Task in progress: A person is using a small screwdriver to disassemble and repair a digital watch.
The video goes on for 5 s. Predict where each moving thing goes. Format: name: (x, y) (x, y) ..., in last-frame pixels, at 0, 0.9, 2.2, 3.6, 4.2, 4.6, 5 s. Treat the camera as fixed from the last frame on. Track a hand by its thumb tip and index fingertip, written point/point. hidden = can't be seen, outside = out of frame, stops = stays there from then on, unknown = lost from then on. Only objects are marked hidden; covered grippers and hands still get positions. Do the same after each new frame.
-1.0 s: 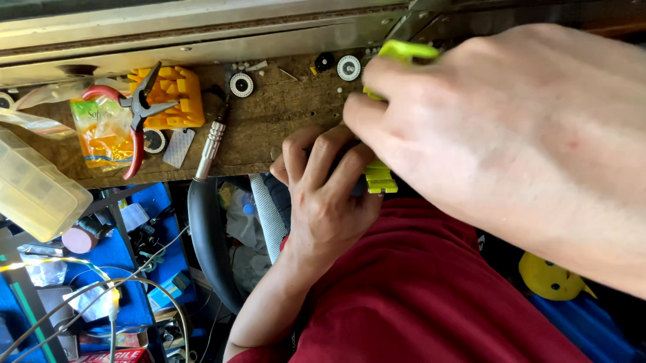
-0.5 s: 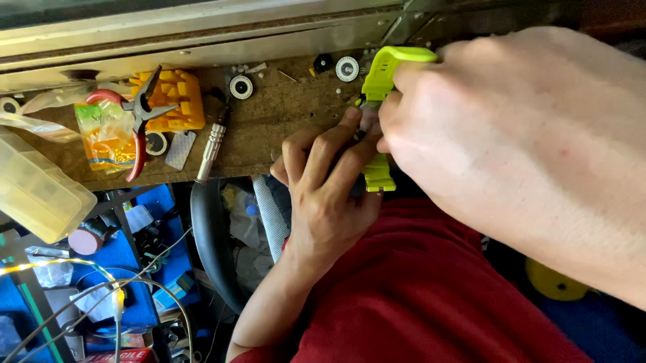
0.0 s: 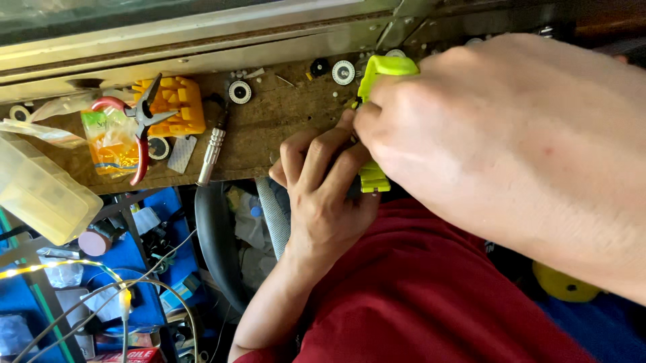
neon yellow-green digital watch: (373, 126) (375, 124) (372, 123) (392, 158) (560, 228) (585, 277) (538, 183)
left hand: (359, 181)/(371, 150) (363, 172)/(367, 162) (366, 165)/(375, 147) (410, 185)/(398, 168) unknown
right hand: (533, 135)/(584, 163) (409, 152)/(411, 157) (418, 151)/(414, 164) (628, 102)/(596, 54) (527, 94)/(517, 80) (544, 107)/(538, 94) (482, 191)/(599, 115)

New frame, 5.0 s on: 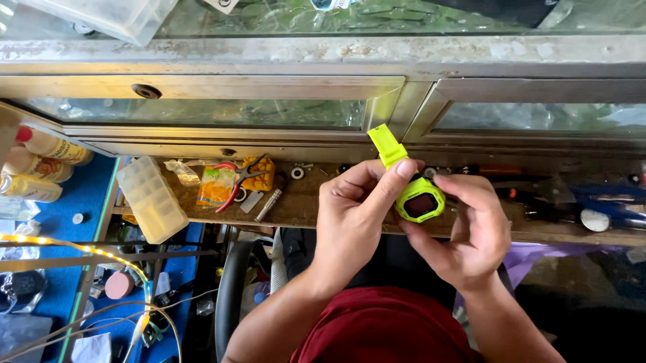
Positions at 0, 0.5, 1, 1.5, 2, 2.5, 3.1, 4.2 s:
neon yellow-green digital watch: (419, 201) (441, 195) (427, 192) (425, 191) (426, 194) (430, 199) (420, 199) (424, 207)
left hand: (406, 169)/(416, 177) (411, 208)/(423, 180) (399, 200)/(408, 178) (400, 206)/(403, 182) (400, 210)/(393, 198) (406, 217)/(403, 209) (396, 220)/(388, 214) (405, 229)/(396, 224)
right hand: (410, 221)/(445, 183) (420, 214)/(474, 185) (407, 213)/(471, 189) (413, 216)/(452, 202) (414, 222)/(460, 208) (417, 226)/(461, 212) (409, 227)/(455, 191) (411, 233)/(459, 202)

